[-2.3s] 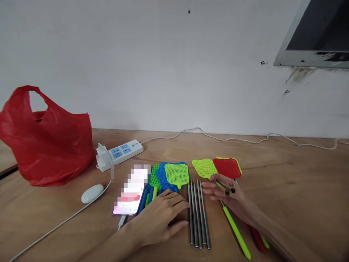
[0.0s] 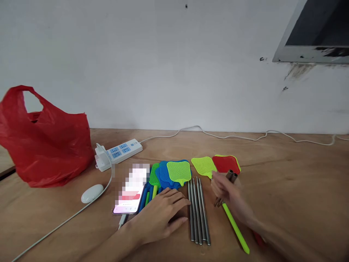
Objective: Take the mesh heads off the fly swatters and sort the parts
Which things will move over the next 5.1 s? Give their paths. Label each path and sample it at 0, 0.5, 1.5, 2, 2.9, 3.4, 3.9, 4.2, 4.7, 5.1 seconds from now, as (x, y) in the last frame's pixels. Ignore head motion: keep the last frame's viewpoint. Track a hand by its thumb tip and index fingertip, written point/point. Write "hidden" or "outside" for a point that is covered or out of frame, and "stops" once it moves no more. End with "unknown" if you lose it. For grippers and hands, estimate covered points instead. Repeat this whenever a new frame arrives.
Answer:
pair of metal rods: (225, 189) (231, 195) (214, 205) stops
lime green mesh swatter head: (204, 166) (204, 166) (204, 166) (200, 151) (187, 181) (183, 187) (184, 192) (183, 196) (182, 189) (180, 189)
lime green handle grip: (236, 229) (236, 229) (236, 229) (235, 215) (267, 241) (264, 243) (265, 245) (268, 248) (262, 247) (263, 246)
telescopic metal rod: (218, 192) (218, 192) (218, 192) (215, 179) (229, 210) (227, 215) (229, 218) (228, 221) (224, 219) (224, 218)
left hand: (186, 220)/(192, 209) (186, 220)/(192, 210) (185, 221)/(193, 209) (182, 205)/(188, 200) (171, 186)/(176, 169) (166, 187)/(177, 177) (167, 187)/(177, 178) (170, 186)/(176, 185) (176, 180)/(168, 193) (176, 179)/(170, 190)
right hand: (213, 170)/(228, 190) (218, 189)/(216, 197) (218, 191)/(215, 182) (212, 179)/(207, 172) (207, 193)/(216, 207) (208, 200)/(217, 215) (208, 203)/(218, 222) (208, 206)/(219, 224) (201, 203)/(214, 221) (199, 203)/(213, 218)

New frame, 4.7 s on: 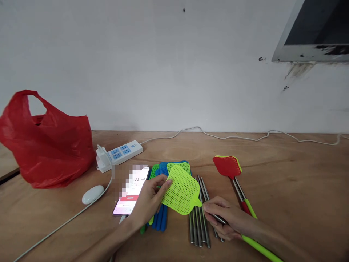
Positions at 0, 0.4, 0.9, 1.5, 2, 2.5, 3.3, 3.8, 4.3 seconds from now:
lime green mesh swatter head: (181, 190) (179, 190) (180, 190) (179, 193) (193, 173) (171, 167) (168, 173) stops
lime green handle grip: (262, 250) (263, 248) (266, 248) (253, 239) (246, 237) (247, 233) (241, 234) (196, 194) (173, 200)
telescopic metal rod: (221, 220) (221, 219) (222, 218) (231, 195) (233, 192) (231, 189) (229, 189) (224, 180) (205, 193)
left hand: (175, 180)/(168, 193) (175, 179)/(170, 191) (175, 180)/(172, 191) (176, 179)/(172, 191) (177, 181)/(179, 176) (167, 174)/(167, 172) (164, 177)/(164, 175) (171, 181)/(171, 189) (181, 202)/(180, 205)
right hand: (200, 204)/(214, 223) (199, 204)/(213, 220) (200, 203)/(216, 220) (213, 182)/(207, 192) (213, 183)/(202, 181) (214, 174)/(206, 180) (215, 173)/(215, 190) (221, 170)/(218, 182) (203, 192)/(206, 192)

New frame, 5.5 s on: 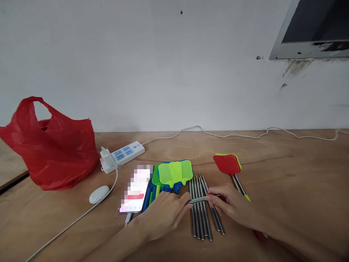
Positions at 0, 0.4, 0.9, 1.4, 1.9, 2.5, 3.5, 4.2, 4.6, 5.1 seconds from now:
lime green handle grip: hidden hidden (165, 207) (167, 207) (182, 205) (161, 212) (161, 212) hidden hidden hidden
telescopic metal rod: (201, 199) (206, 193) (205, 197) (206, 195) (209, 192) (226, 176) (231, 196) (220, 200) (217, 203) (217, 203)
red mesh swatter head: (227, 164) (227, 164) (227, 164) (227, 164) (227, 164) (227, 164) (227, 164) (227, 164) (227, 162) (217, 164)
red handle grip: (259, 234) (259, 234) (259, 234) (259, 234) (259, 234) (259, 234) (259, 234) (259, 234) (259, 234) (249, 223)
telescopic metal rod: (238, 186) (238, 186) (238, 186) (238, 186) (238, 186) (238, 186) (238, 186) (238, 186) (233, 186) (228, 186)
left hand: (191, 206)/(185, 210) (181, 201)/(176, 208) (170, 210)/(163, 218) (174, 209)/(169, 216) (189, 206)/(184, 218) (174, 190)/(166, 213) (169, 189)/(168, 186) (182, 195)/(180, 202) stops
right hand: (203, 196)/(215, 212) (221, 183)/(229, 198) (230, 186)/(232, 199) (229, 189)/(234, 201) (214, 188)/(213, 198) (233, 164)/(230, 171) (215, 172)/(214, 185) (209, 182)/(208, 174) (224, 179)/(219, 172) (229, 179)/(225, 172)

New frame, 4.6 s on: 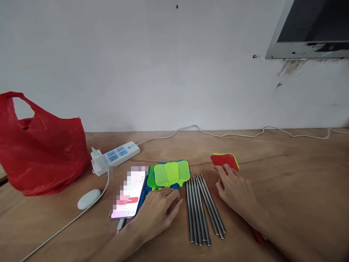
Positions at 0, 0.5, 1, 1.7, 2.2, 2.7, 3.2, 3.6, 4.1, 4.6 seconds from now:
red mesh swatter head: (224, 162) (214, 164) (198, 160) (225, 157) (228, 163) (221, 185) (234, 185) (239, 179) (233, 191) (234, 185)
red handle grip: (258, 237) (251, 229) (254, 232) (185, 211) (179, 203) (180, 198) (174, 202) (169, 205) (164, 209) (159, 208)
telescopic metal rod: (232, 184) (227, 186) (222, 188) (206, 182) (203, 185) (200, 188) (198, 203) (199, 199) (193, 201) (189, 198)
left hand: (178, 199)/(177, 207) (178, 198)/(175, 206) (178, 198)/(176, 206) (185, 200)/(184, 214) (183, 205)/(180, 209) (179, 200)/(176, 207) (188, 209)/(183, 212) (177, 206)/(171, 213) (168, 209)/(160, 218) (165, 209)/(159, 217)
right hand: (222, 180)/(216, 172) (226, 179)/(222, 172) (209, 174)/(213, 179) (214, 173)/(209, 176) (210, 183)/(207, 190) (213, 185)/(205, 180) (201, 204)/(207, 203) (218, 192)/(222, 198) (224, 203)/(217, 177) (227, 177)/(227, 181)

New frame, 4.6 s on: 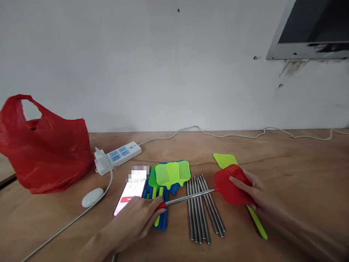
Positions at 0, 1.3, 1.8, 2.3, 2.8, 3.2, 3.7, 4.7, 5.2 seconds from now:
red mesh swatter head: (233, 185) (233, 173) (251, 154) (209, 153) (195, 166) (186, 180) (184, 178) (188, 177) (171, 170)
red handle grip: (160, 206) (188, 203) (171, 199) (154, 216) (159, 189) stops
telescopic metal rod: (190, 197) (202, 192) (217, 185) (235, 205) (238, 212) (239, 220) (236, 219) (236, 209) (234, 205)
left hand: (167, 207)/(160, 216) (197, 197)/(181, 215) (175, 196)/(168, 216) (159, 189)/(158, 182) (162, 188)/(159, 177) (175, 179)/(178, 174) (172, 172)/(171, 181) (179, 181)/(180, 177) (168, 172)/(169, 171)
right hand: (227, 178)/(227, 181) (207, 182)/(205, 188) (232, 163)/(231, 169) (215, 169)/(214, 179) (209, 182)/(214, 195) (208, 196)/(218, 212) (205, 193)/(214, 210) (209, 187)/(198, 186) (217, 172)/(212, 180)

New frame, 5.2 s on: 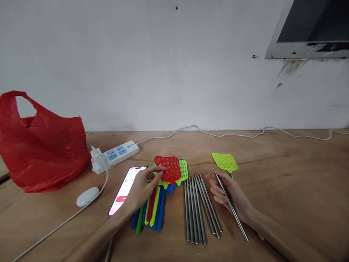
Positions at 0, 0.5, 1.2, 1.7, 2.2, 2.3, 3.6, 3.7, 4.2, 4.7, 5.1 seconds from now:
telescopic metal rod: (231, 205) (230, 204) (213, 199) (212, 205) (213, 207) stops
left hand: (164, 171)/(166, 170) (164, 177)/(167, 173) (175, 192)/(177, 197) (179, 215)/(180, 214) stops
right hand: (214, 171)/(209, 179) (213, 170)/(208, 177) (211, 184)/(206, 171) (205, 194)/(199, 188) (208, 188)/(204, 188) (214, 184)/(210, 183) (196, 217)/(192, 177) (195, 218)/(192, 178) (195, 217)/(191, 180) (208, 247)/(192, 180) (210, 259)/(190, 183)

